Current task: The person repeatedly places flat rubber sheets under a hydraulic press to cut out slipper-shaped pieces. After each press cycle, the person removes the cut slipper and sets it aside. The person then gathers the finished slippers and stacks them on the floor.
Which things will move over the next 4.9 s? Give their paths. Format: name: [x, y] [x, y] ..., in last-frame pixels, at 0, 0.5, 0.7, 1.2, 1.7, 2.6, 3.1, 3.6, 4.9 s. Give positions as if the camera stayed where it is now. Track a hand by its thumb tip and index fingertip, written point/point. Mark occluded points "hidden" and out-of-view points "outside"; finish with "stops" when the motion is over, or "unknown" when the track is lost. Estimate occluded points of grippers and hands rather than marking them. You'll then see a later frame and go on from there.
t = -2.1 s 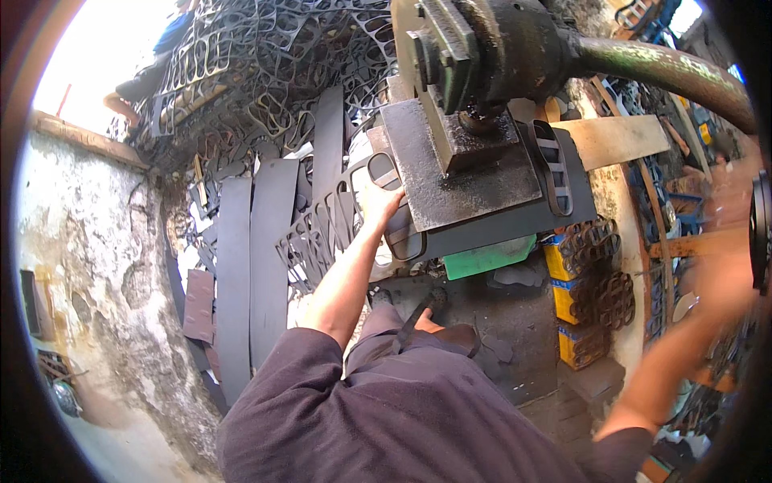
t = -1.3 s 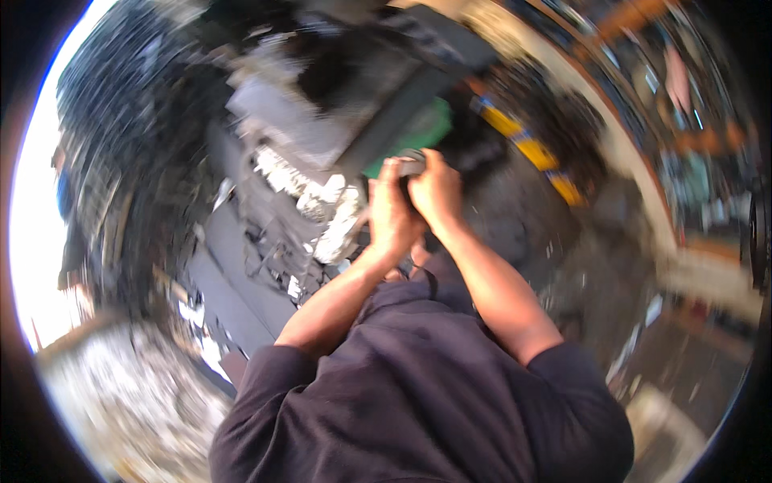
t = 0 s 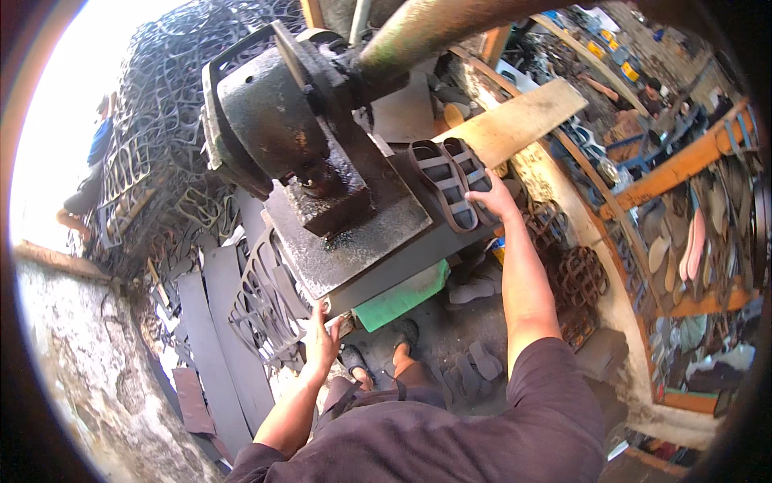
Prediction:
sole-shaped metal cutting die: [442, 185] [427, 157] [419, 227] [314, 273] [323, 278] [375, 274] hidden hidden [260, 307]
dark rubber sheet with cut-outs: [332, 296] [327, 296] [311, 302] [302, 300] [302, 300] [315, 290] [286, 312] stops
long metal press lever: [464, 18] [464, 18] [464, 18] [464, 18] [464, 18] [464, 18] [477, 71] [488, 146] [429, 15]
left hand: [344, 320]/[324, 301] [354, 307]/[340, 305] [333, 333]/[320, 327] [305, 283]/[310, 275] [310, 282]/[303, 268] [289, 277]/[293, 274] [275, 75]/[276, 9] [584, 298]/[583, 281] [275, 300]/[237, 297]
right hand: [467, 197]/[489, 168] [434, 190]/[442, 183] [419, 275]/[422, 249] [323, 310]/[333, 303] [356, 331]/[356, 299] [393, 271]/[414, 242] [457, 209]/[479, 187] [547, 276]/[584, 272] [451, 275]/[483, 218]

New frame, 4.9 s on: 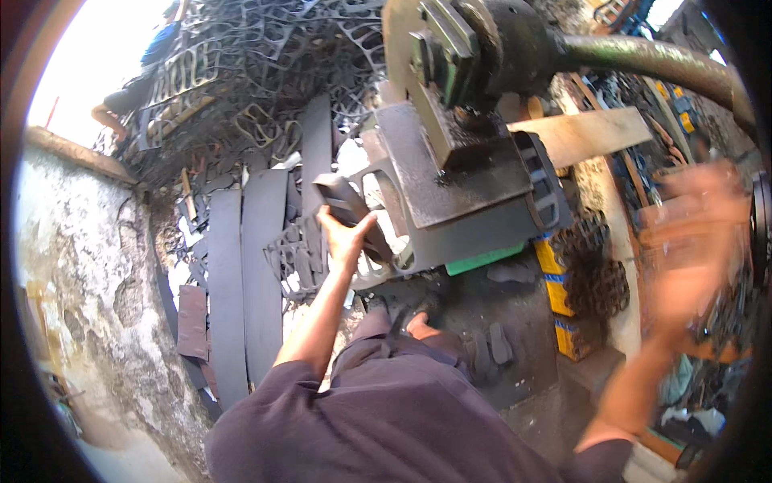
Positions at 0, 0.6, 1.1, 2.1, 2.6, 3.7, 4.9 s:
sole-shaped metal cutting die: [538, 181] [538, 181] [564, 186] [411, 225] [473, 228] hidden [377, 238]
sole-shaped metal cutting die: [355, 220] [589, 174] [578, 156] stops
dark rubber sheet with cut-outs: [404, 235] [426, 233] [419, 229] [391, 238] [431, 221] [432, 237] [432, 237]
long metal press lever: [657, 63] [657, 63] [657, 63] [657, 63] [657, 63] [649, 107] [675, 72]
left hand: [376, 217]/[329, 202] [406, 235]/[389, 218] [410, 226]/[404, 218] [401, 242]/[402, 237] [389, 219]/[386, 218] unknown
right hand: [653, 223]/[668, 197] [579, 194]/[599, 192] [558, 218]/[567, 217] [413, 276]/[435, 255] [489, 250]/[509, 227] [705, 274]/[723, 281] unknown

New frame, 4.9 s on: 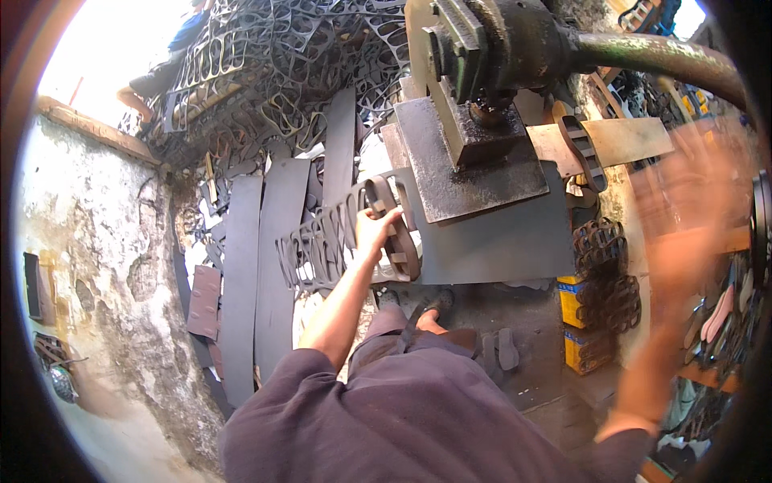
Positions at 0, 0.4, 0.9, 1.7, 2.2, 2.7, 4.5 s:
sole-shaped metal cutting die: [393, 227] [341, 226] [503, 251] [584, 168] stops
sole-shaped metal cutting die: [581, 152] [581, 152] [581, 152] [628, 181] [420, 212] [437, 218] hidden
dark rubber sheet with cut-outs: [416, 235] [434, 230] [435, 216] [433, 223] [407, 229] [414, 229] [452, 211]
long metal press lever: [663, 58] [663, 58] [663, 58] [663, 58] [663, 58] [663, 58] [626, 68]
left hand: [416, 208]/[393, 203] [372, 237]/[338, 184] [499, 245]/[474, 209] [408, 213]/[402, 210] [406, 215]/[411, 212] [432, 208]/[425, 193] unknown

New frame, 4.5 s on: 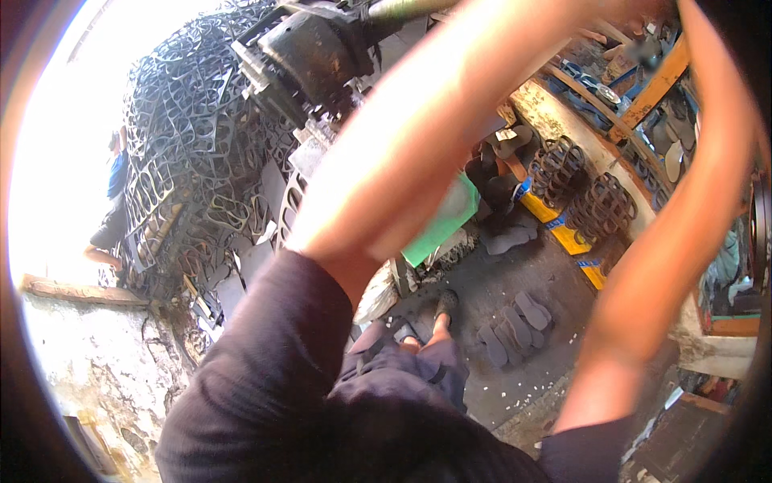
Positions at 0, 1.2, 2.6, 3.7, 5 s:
sole-shaped metal cutting die: [453, 112] [453, 112] [453, 112] [401, 184] [381, 241]
sole-shaped metal cutting die: hidden [360, 257] [401, 269] [467, 90] [467, 90]
dark rubber sheet with cut-outs: [289, 205] [289, 205] [289, 205] [331, 266] [332, 256]
long metal press lever: [416, 6] outside stops
left hand: [638, 8]/[617, 0] [366, 239]/[334, 247] [422, 287]/[381, 237] [353, 272]/[354, 270] [370, 236]/[371, 231]

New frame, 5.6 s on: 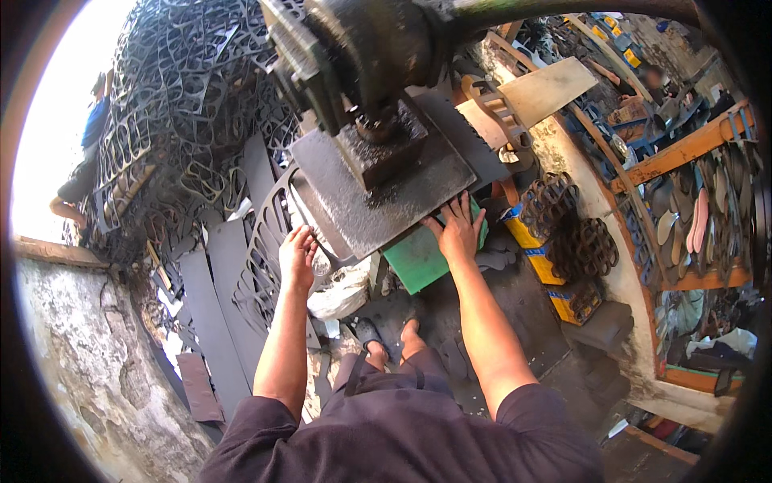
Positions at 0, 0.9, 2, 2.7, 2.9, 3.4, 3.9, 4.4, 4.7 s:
sole-shaped metal cutting die: hidden hidden [355, 265] [348, 307] [418, 307] [422, 335] [373, 323] [485, 232] [473, 131]
dark rubber sheet with cut-outs: [326, 229] [322, 266] [322, 266] [322, 266] [322, 266] [322, 266] [322, 266] [322, 266] [358, 277]
long metal press lever: [567, 6] [588, 102] outside stops
gray rubber slipper sole: hidden hidden hidden hidden hidden [438, 347] [489, 366] [500, 342] [510, 321]
left hand: [306, 229]/[306, 224] [707, 220]/[701, 196] [347, 252]/[311, 253] [361, 321]/[327, 262] [424, 314]/[407, 271] [417, 341]/[417, 301] [385, 318]/[370, 271] [425, 268]/[400, 243] [368, 290]/[348, 279]
right hand: [425, 222]/[440, 202] [705, 254]/[720, 253] [461, 186]/[469, 140] [357, 303]/[362, 265] [421, 286]/[432, 270] [468, 351]/[460, 349] [480, 377]/[474, 379] [458, 276]/[505, 236] [469, 159]/[493, 134]

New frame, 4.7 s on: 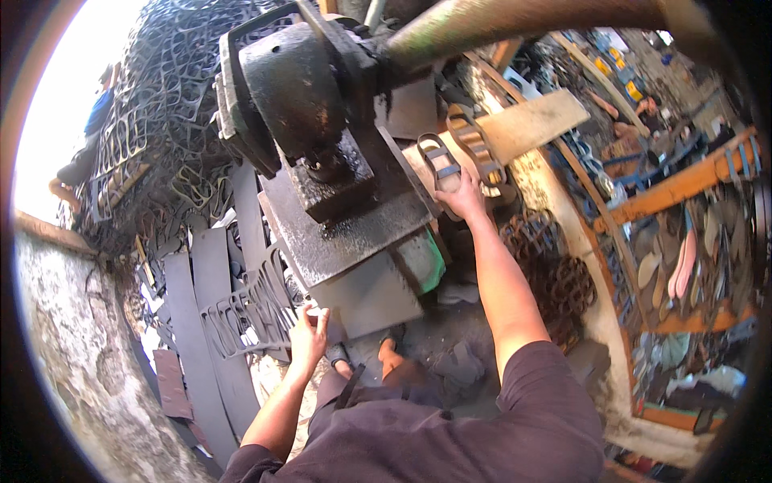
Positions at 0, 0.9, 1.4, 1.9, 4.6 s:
sole-shaped metal cutting die: [475, 147] [305, 289] [338, 273] [339, 283] [297, 308]
dark rubber sheet with cut-outs: [316, 302] [277, 312] [289, 294] [291, 291] [292, 316]
left hand: [325, 315]/[308, 303] [299, 292]/[303, 287] [312, 268]/[306, 255] [313, 272]/[306, 256] [276, 297]/[282, 287]
right hand: [439, 194]/[467, 169] [311, 334]/[320, 322] [338, 323]/[360, 290] [357, 327]/[376, 297] [378, 258]/[399, 176]

